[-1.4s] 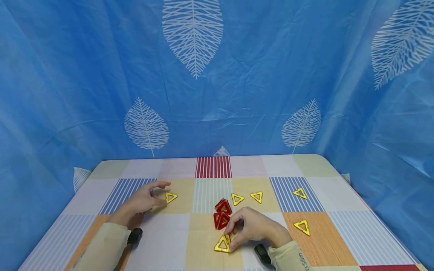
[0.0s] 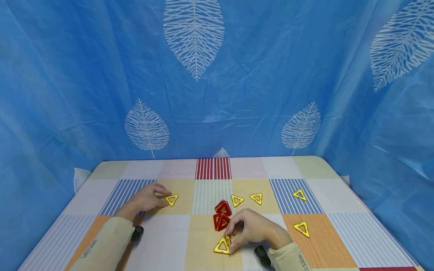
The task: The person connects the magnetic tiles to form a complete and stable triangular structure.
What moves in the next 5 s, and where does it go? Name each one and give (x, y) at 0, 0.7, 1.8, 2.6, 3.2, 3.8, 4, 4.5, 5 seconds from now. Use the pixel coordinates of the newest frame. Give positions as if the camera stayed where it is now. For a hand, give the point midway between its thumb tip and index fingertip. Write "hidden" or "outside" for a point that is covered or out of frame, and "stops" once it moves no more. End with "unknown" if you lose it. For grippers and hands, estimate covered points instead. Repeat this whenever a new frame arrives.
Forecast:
yellow triangular magnetic tile: (172, 199) (171, 197) (181, 196) (212, 228) (219, 239) (220, 240) hidden hidden hidden
left hand: (170, 201) (169, 199) (183, 194) (216, 228) (224, 241) stops

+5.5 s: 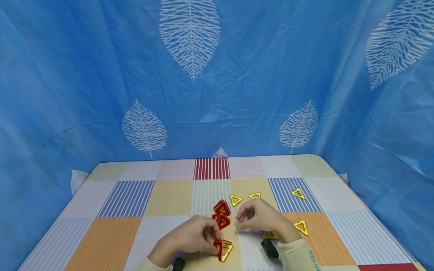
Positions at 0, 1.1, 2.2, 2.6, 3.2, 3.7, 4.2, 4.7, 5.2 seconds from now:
red and yellow magnetic tile assembly: (223, 249) (225, 251) (226, 250) (226, 250) (226, 248) (226, 244) (226, 242) (225, 241) (224, 237)
yellow triangular magnetic tile: (256, 196) (256, 197) (256, 198) (252, 203) (241, 224) (234, 235) (232, 240) hidden hidden
left hand: (220, 248) (224, 252) (223, 252) (223, 252) (223, 251) (222, 248) (222, 247) (224, 242) (224, 239)
right hand: (239, 225) (262, 201) (264, 197) (259, 199) (245, 220) (238, 230) (231, 240) (229, 242) (227, 239)

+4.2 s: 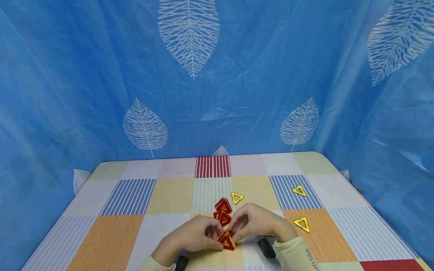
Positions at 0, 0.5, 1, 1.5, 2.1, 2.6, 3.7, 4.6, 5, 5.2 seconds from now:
red and yellow magnetic tile assembly: (227, 240) (226, 239) (226, 235) (222, 229) stops
yellow triangular magnetic tile: (237, 198) (237, 198) (237, 198) (237, 198) (237, 198) (237, 200) (236, 202) (237, 206) stops
red magnetic tile pyramid: (222, 218) (222, 218) (219, 214) (218, 208) stops
left hand: (223, 245) (226, 240) (225, 237) (221, 230) (221, 229) (219, 231) (219, 232) (219, 234) (227, 228) (236, 226)
right hand: (232, 237) (230, 240) (228, 237) (230, 224) (245, 203) (241, 203) (237, 203) (237, 206) stops

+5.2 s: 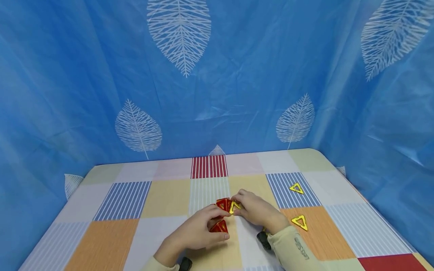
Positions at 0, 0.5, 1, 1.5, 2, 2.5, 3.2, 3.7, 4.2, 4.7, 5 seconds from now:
red and yellow magnetic tile assembly: (220, 228) (220, 228) (220, 228) (220, 228) (221, 228) (216, 224) (209, 224) stops
yellow triangular magnetic tile: (235, 207) (234, 207) (234, 208) (236, 212) (240, 220) (240, 219) (242, 219) (243, 219) (246, 227) (251, 230) (251, 231)
left hand: (232, 227) (231, 205) (230, 205) (223, 202) (230, 229) (226, 229) (244, 225) (245, 222) (249, 228) (253, 231) (254, 232)
right hand: (233, 207) (232, 208) (232, 209) (236, 213) (239, 220) (239, 220) (263, 225) (273, 236) (271, 232) (269, 228) (264, 226)

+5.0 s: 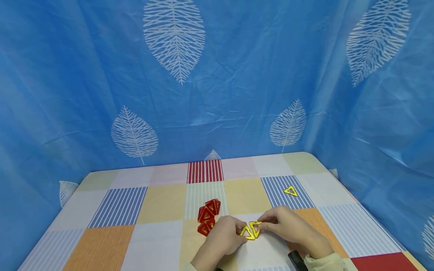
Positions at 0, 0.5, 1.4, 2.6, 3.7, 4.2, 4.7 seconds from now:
yellow triangular magnetic tile: (255, 229) (251, 230) (250, 242) (248, 238) stops
yellow triangular magnetic tile: (295, 223) (295, 223) (295, 223) (295, 223) (287, 225) (268, 226) (256, 233)
left hand: (249, 235) (249, 232) (247, 243) (247, 244) (246, 242) stops
right hand: (259, 228) (251, 234) (253, 234) (298, 224) (293, 225) (272, 225) (259, 230)

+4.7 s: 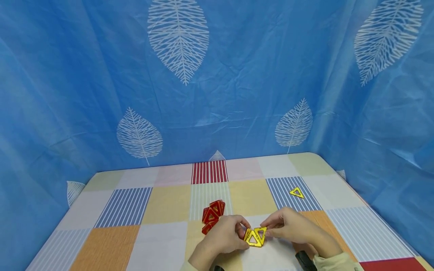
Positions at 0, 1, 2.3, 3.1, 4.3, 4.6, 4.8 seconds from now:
left hand: (251, 241) (252, 240) (251, 236) (248, 232) stops
right hand: (264, 232) (259, 238) (257, 227) (290, 195) (304, 196) stops

